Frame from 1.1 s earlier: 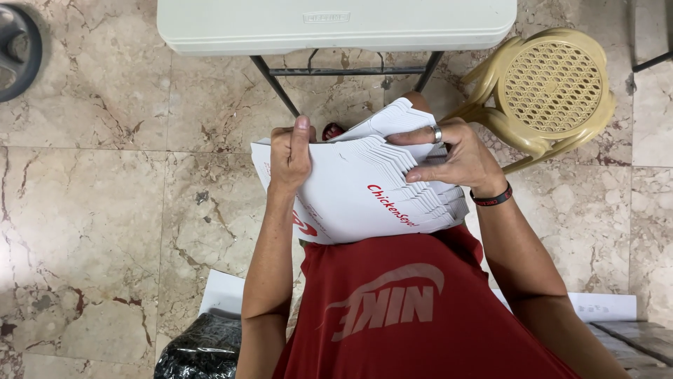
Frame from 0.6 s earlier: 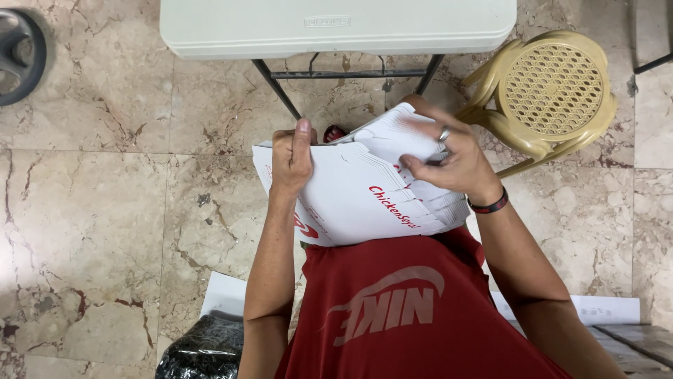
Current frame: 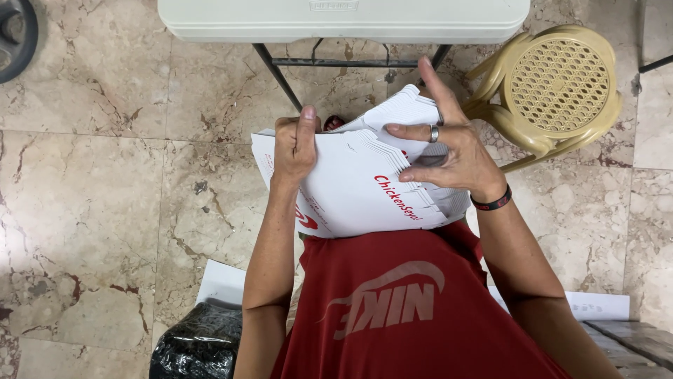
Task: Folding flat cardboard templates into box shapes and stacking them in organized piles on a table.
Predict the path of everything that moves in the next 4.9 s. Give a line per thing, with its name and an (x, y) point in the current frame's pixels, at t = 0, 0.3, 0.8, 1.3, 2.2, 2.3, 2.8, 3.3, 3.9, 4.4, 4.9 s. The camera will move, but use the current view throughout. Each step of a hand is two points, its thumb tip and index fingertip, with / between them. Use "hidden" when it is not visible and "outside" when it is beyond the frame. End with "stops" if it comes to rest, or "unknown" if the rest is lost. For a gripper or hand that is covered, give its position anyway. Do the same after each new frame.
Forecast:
bundle of flat white ChickenSeyo box templates: (360, 177) (361, 176) (362, 176) (362, 176) (368, 166) (367, 167) (381, 147) (401, 120) (391, 118) outside outside
yellow plastic stool with lattice seat: (557, 86) (557, 86) (557, 86) (557, 86) (557, 86) (557, 86) (601, 27) outside stops
left hand: (311, 112)/(302, 151) (312, 113)/(301, 152) (311, 113)/(300, 150) (312, 112)/(300, 149) (282, 134)/(241, 142) (280, 146)/(280, 156) unknown
right hand: (397, 177)/(391, 129) (399, 173)/(392, 128) (398, 157)/(392, 130) (398, 150)/(394, 127) (493, 120)/(502, 130) (525, 130)/(509, 145) (582, 45)/(575, 62) (505, 85)/(481, 116) (520, 134)/(521, 120) outside outside

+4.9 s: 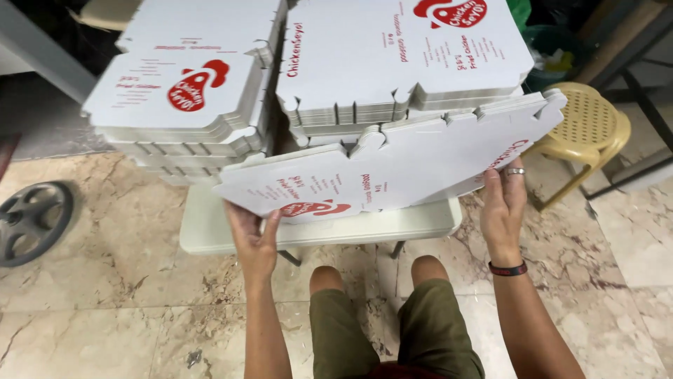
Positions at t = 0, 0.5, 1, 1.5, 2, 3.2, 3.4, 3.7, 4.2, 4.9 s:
bundle of flat white ChickenSeyo box templates: (387, 166) (374, 199) (576, 145) outside outside outside outside outside outside outside
left hand: (280, 213)/(228, 185) (282, 226)/(260, 215) (385, 161)/(370, 129) outside outside outside outside outside outside outside
right hand: (493, 175)/(507, 146) (494, 176)/(498, 161) outside outside outside outside outside outside outside outside

